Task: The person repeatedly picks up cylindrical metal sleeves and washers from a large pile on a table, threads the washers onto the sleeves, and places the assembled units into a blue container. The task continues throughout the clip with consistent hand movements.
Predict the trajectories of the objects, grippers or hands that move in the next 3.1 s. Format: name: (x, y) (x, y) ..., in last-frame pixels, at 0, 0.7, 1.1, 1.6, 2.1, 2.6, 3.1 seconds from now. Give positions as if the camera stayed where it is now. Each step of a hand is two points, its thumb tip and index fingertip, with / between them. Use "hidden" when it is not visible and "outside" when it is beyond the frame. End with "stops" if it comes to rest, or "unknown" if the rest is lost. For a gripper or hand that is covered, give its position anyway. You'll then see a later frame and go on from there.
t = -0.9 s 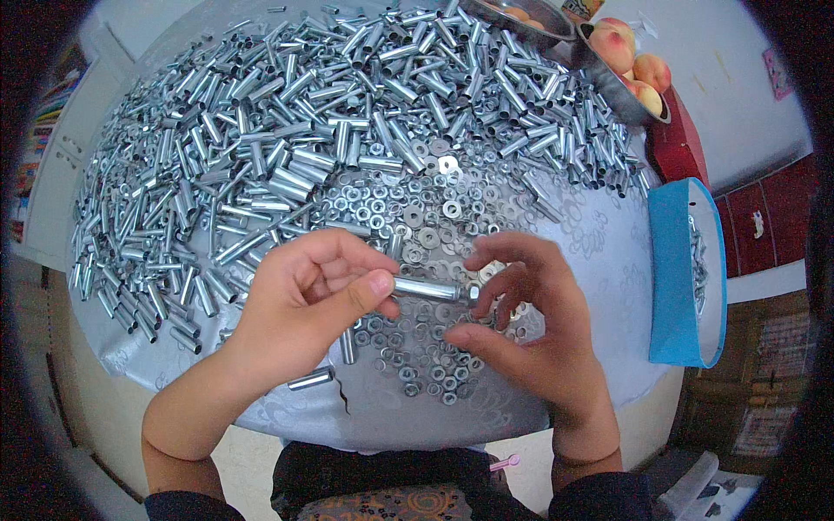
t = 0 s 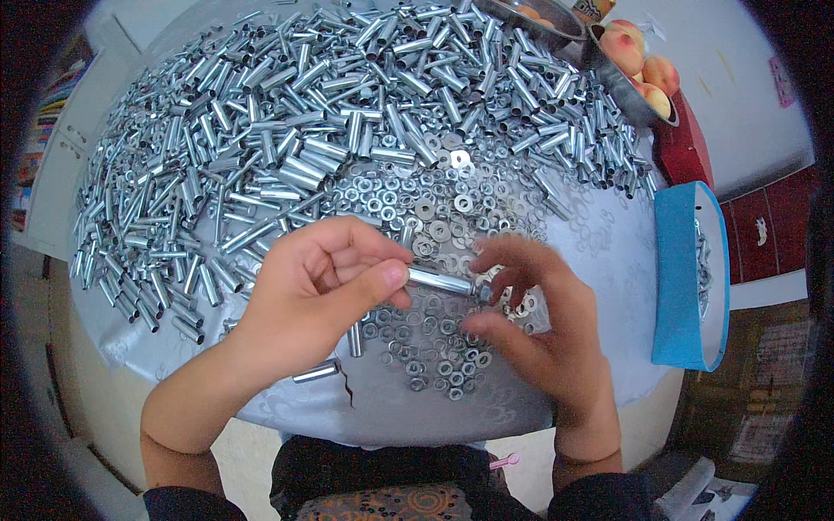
metal sleeve bolt with washer and nut: (440, 281) (441, 289) (442, 295) (441, 292) (447, 303) (439, 308) (686, 176)
left hand: (396, 273)/(400, 261) (397, 277)/(401, 265) (402, 283)/(407, 274) (399, 287)/(408, 273) (405, 293)/(408, 293) (405, 322)/(414, 288) (391, 283)/(386, 215)
right hand: (468, 315)/(481, 279) (459, 327)/(474, 284) (460, 329)/(474, 293) (456, 314)/(468, 317) (447, 332)/(466, 308) (469, 295)/(477, 345) (698, 216)/(670, 214)

